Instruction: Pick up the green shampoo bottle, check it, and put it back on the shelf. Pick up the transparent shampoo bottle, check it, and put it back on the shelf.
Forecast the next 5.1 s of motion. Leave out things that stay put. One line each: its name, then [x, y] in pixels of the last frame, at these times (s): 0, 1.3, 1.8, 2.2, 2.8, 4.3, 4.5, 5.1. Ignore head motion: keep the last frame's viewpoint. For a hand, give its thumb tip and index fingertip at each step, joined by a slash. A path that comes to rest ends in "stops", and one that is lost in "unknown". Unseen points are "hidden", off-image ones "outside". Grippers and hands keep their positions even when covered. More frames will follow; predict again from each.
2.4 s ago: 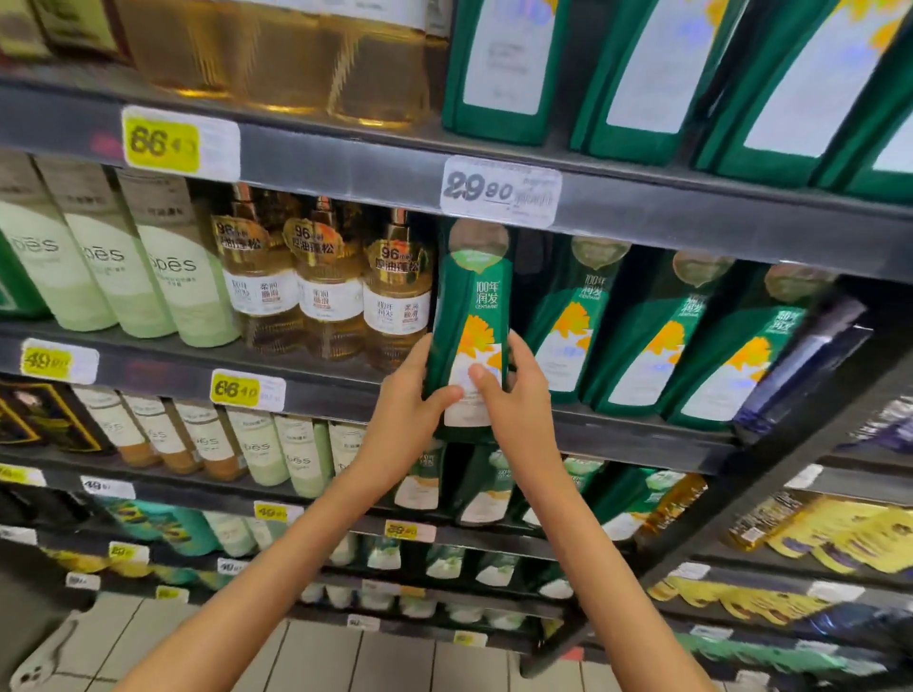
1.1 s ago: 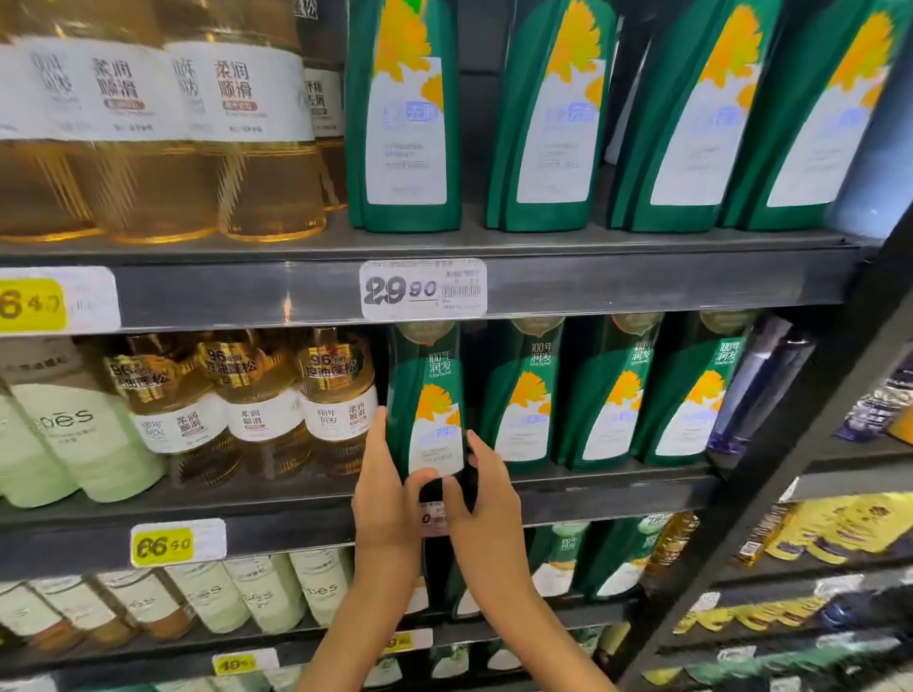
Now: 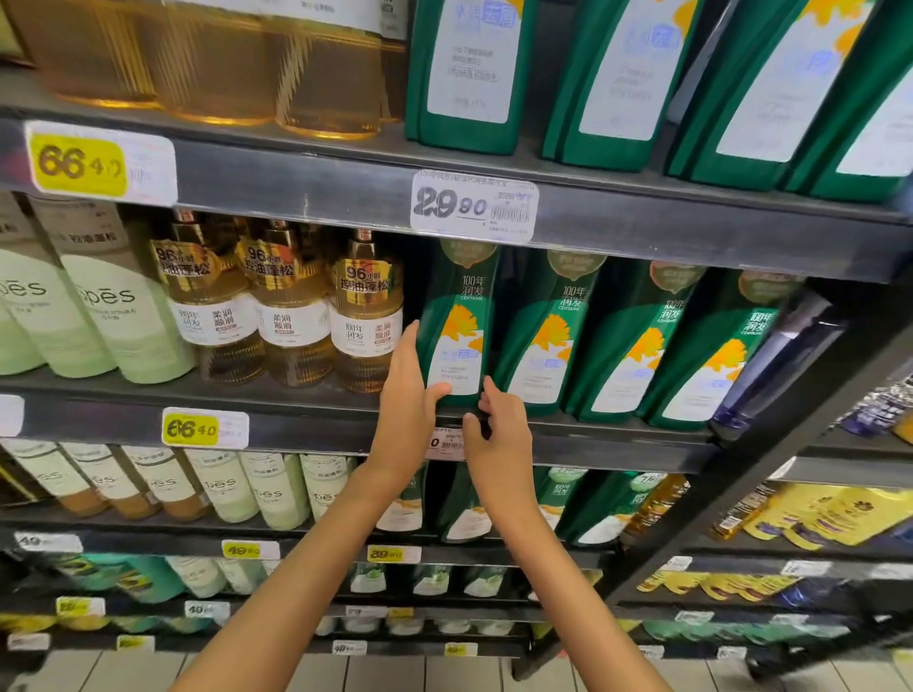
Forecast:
transparent amber pump shampoo bottle: [367, 320] [358, 315] [360, 319] [360, 321] [356, 467] [325, 504] [353, 543] [339, 609]
left hand: [440, 384]/[418, 322] [242, 437]/[251, 406] [259, 440]/[267, 407] [308, 468]/[310, 432] [389, 546]/[350, 489] [335, 539]/[336, 498] [365, 572]/[364, 518] [352, 671]/[323, 579]
right hand: [469, 413]/[485, 371] [331, 300]/[363, 323] [327, 303]/[375, 284] [329, 306]/[382, 295] [334, 432]/[349, 402] [344, 491]/[305, 477] [357, 553]/[323, 516] outside/[323, 569]

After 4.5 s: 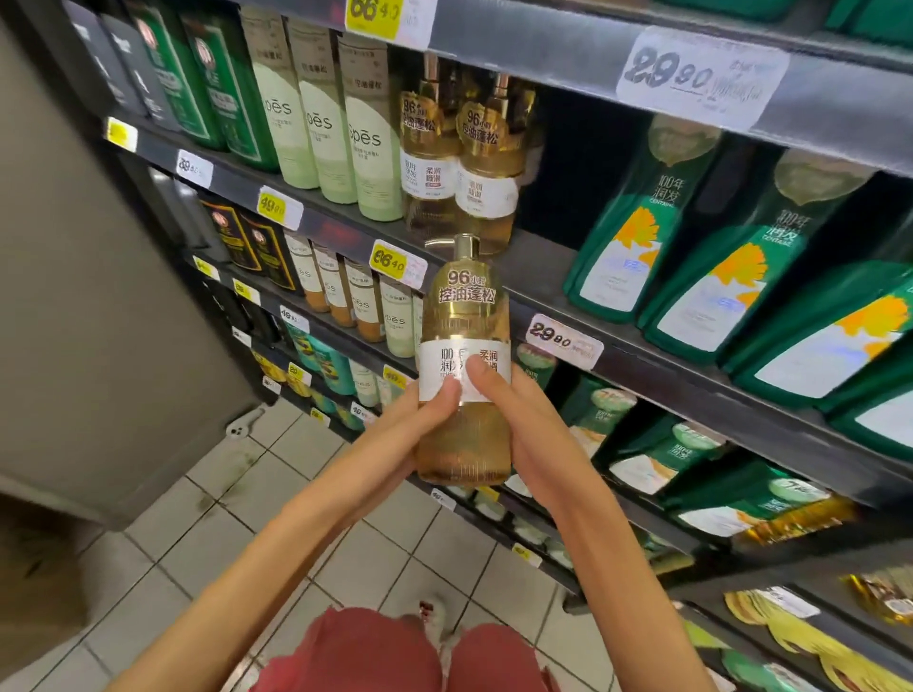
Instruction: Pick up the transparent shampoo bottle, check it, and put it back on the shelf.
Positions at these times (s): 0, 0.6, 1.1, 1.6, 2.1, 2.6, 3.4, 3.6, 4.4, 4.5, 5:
transparent amber pump shampoo bottle: [465, 364] [438, 413] [372, 425] [471, 268] [515, 203] [528, 202] [538, 200] [534, 199] [490, 174] stops
transparent amber pump shampoo bottle: [489, 174] [489, 174] [489, 174] [489, 174] [489, 174] [489, 174] [489, 174] [489, 174] [483, 182] [483, 183] [474, 189]
left hand: [465, 380]/[480, 358] [435, 456]/[437, 387] [376, 391]/[398, 415] [477, 309]/[490, 274] [501, 252]/[510, 196] [489, 262]/[501, 215] [426, 237]/[443, 220] [411, 243]/[426, 228] [334, 239]/[348, 226] [332, 241]/[347, 226] [342, 246]/[356, 233]
right hand: [465, 366]/[452, 344] [422, 459]/[439, 381] [370, 388]/[366, 410] [462, 287]/[478, 269] [503, 217]/[533, 204] [516, 235]/[573, 205] [511, 243]/[566, 220] [504, 258]/[548, 247] [455, 123]/[461, 146] [453, 138]/[463, 150] [420, 179]/[472, 120]

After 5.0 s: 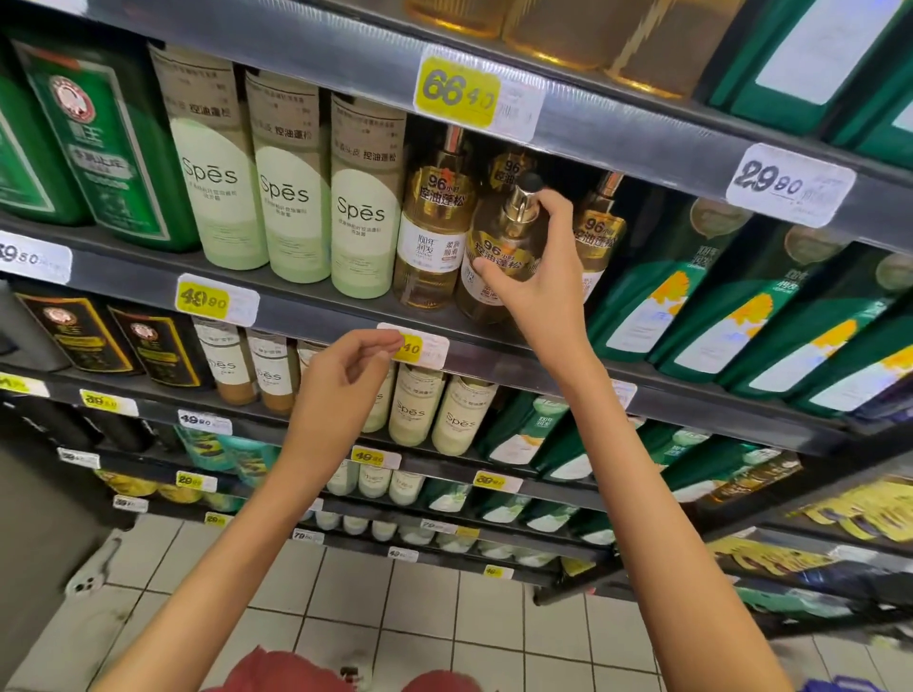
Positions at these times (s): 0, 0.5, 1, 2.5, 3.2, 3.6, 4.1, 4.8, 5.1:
transparent amber pump shampoo bottle: [498, 260] [477, 382] [493, 422] [446, 436] [444, 440] [443, 445] [454, 489] [507, 314] [514, 271]
left hand: [385, 350]/[403, 333] [496, 490]/[448, 408] [457, 510]/[484, 472] [418, 416]/[458, 413] [421, 455]/[438, 419] [424, 469]/[434, 425] [433, 437]/[465, 454] [473, 317]/[484, 302] [481, 277]/[488, 258]
right hand: [475, 264]/[526, 201] [473, 313]/[485, 312] [539, 386]/[459, 363] [451, 403]/[432, 393] [420, 486]/[447, 404] [422, 498]/[444, 400] [453, 429]/[430, 450] [485, 320]/[509, 303] [490, 278]/[524, 256]

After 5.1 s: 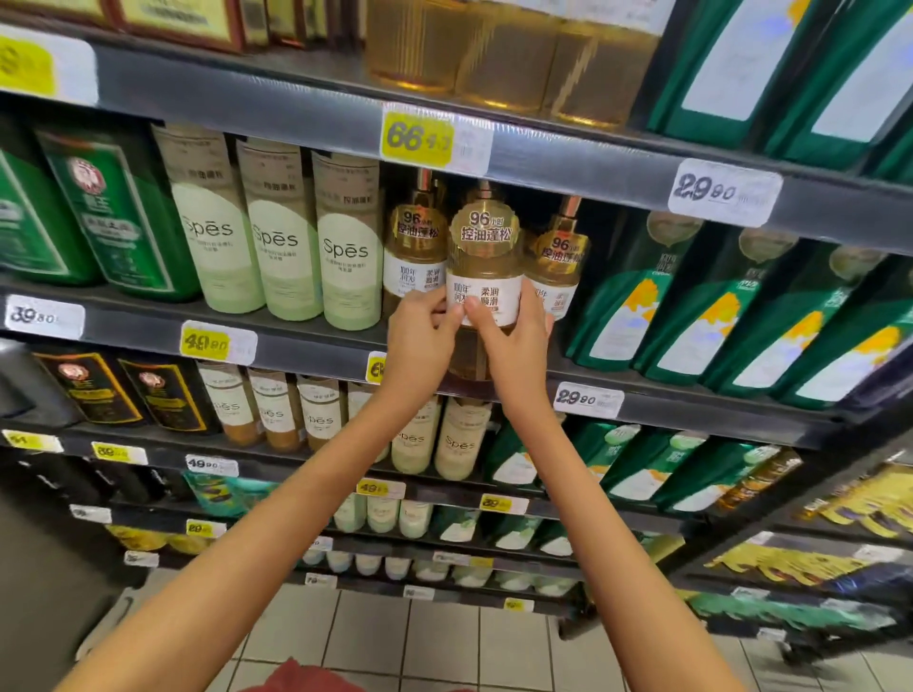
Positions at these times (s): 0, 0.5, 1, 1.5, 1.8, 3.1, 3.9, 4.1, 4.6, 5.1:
transparent amber pump shampoo bottle: [415, 260] [415, 260] [415, 260] [415, 260] [415, 260] [415, 260] [408, 263] [409, 263] [404, 269] [399, 354]
left hand: [459, 298]/[465, 281] [458, 312]/[447, 293] [441, 325]/[436, 303] [434, 326]/[437, 305] [439, 322]/[441, 297] [395, 338]/[409, 318] [346, 333]/[358, 313] [346, 338]/[357, 320] [345, 350]/[361, 323] [438, 426]/[380, 371]
right hand: [468, 298]/[499, 276] [468, 306]/[512, 284] [462, 321]/[500, 309] [468, 322]/[501, 311] [476, 320]/[503, 307] [461, 250]/[505, 257] [394, 214]/[418, 241] [393, 232]/[417, 237] [377, 280]/[427, 212] [377, 306]/[410, 288]

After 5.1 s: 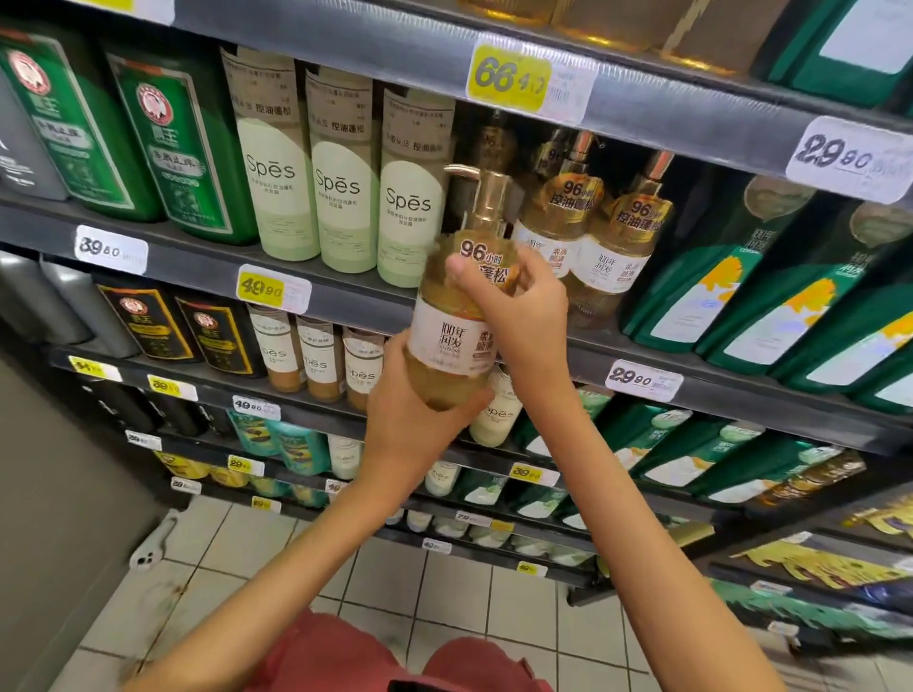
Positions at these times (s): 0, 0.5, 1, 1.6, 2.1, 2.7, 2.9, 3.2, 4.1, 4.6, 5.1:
transparent amber pump shampoo bottle: [459, 317] [459, 402] [448, 419] [460, 413] [450, 428] [459, 442] [459, 453] [442, 490] [480, 296] [485, 255] [482, 244]
left hand: [496, 394]/[439, 332] [442, 443]/[482, 443] [458, 460]/[462, 444] [460, 423]/[468, 416] [442, 433]/[461, 420] [461, 490]/[457, 427] [460, 491]/[455, 432] [437, 444]/[462, 474] [455, 298]/[466, 277] [454, 259]/[462, 225] [447, 264]/[446, 223]
right hand: [446, 264]/[478, 247] [491, 367]/[439, 356] [450, 389]/[427, 389] [476, 388]/[472, 386] [449, 435]/[441, 417] [444, 492]/[460, 409] [449, 490]/[456, 428] [438, 444]/[419, 478] [448, 325]/[497, 292] [458, 284]/[494, 246] [453, 279]/[507, 250]

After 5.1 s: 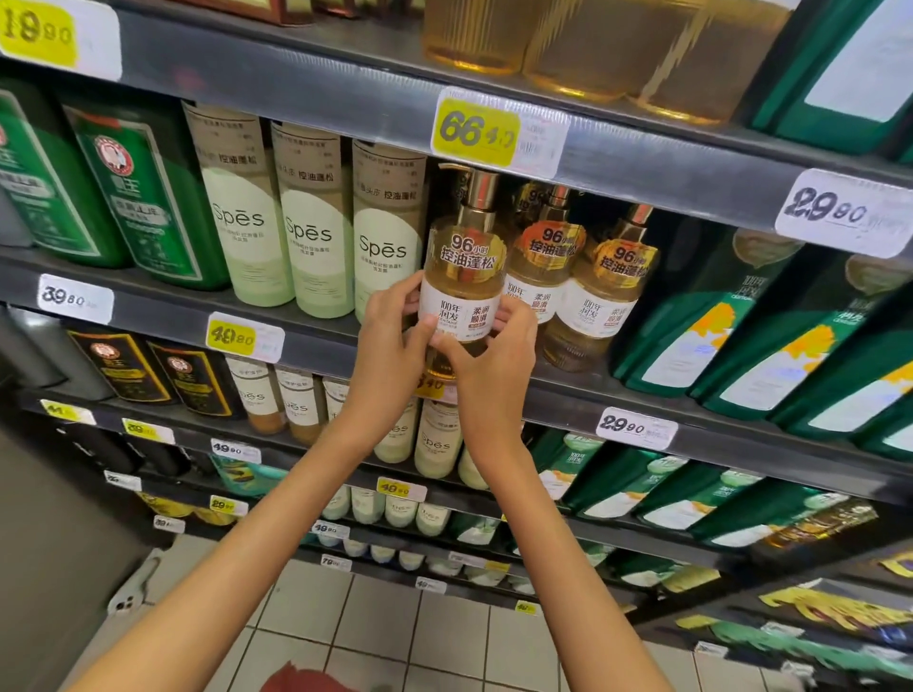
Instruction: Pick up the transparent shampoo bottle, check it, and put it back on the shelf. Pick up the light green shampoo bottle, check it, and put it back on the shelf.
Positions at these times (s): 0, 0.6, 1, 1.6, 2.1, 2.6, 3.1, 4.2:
transparent amber pump shampoo bottle: [461, 290] [459, 281] [458, 272] [438, 279] stops
light green Spes shampoo bottle: [388, 240] [388, 240] [388, 240] [388, 240] [388, 240] [382, 248] [384, 253] [330, 431]
left hand: [423, 312]/[422, 269] [418, 345]/[422, 307] [423, 339]/[418, 302] [394, 343]/[403, 319] [300, 279]/[315, 252] [248, 275]/[270, 253] [236, 296]/[251, 257] [196, 533]/[330, 495]
right hand: [430, 329]/[486, 297] [450, 367]/[481, 327] [454, 355]/[481, 315] [439, 344]/[446, 324] [405, 207]/[420, 205] [371, 193]/[381, 217] [345, 203]/[384, 211] [323, 350]/[310, 327]

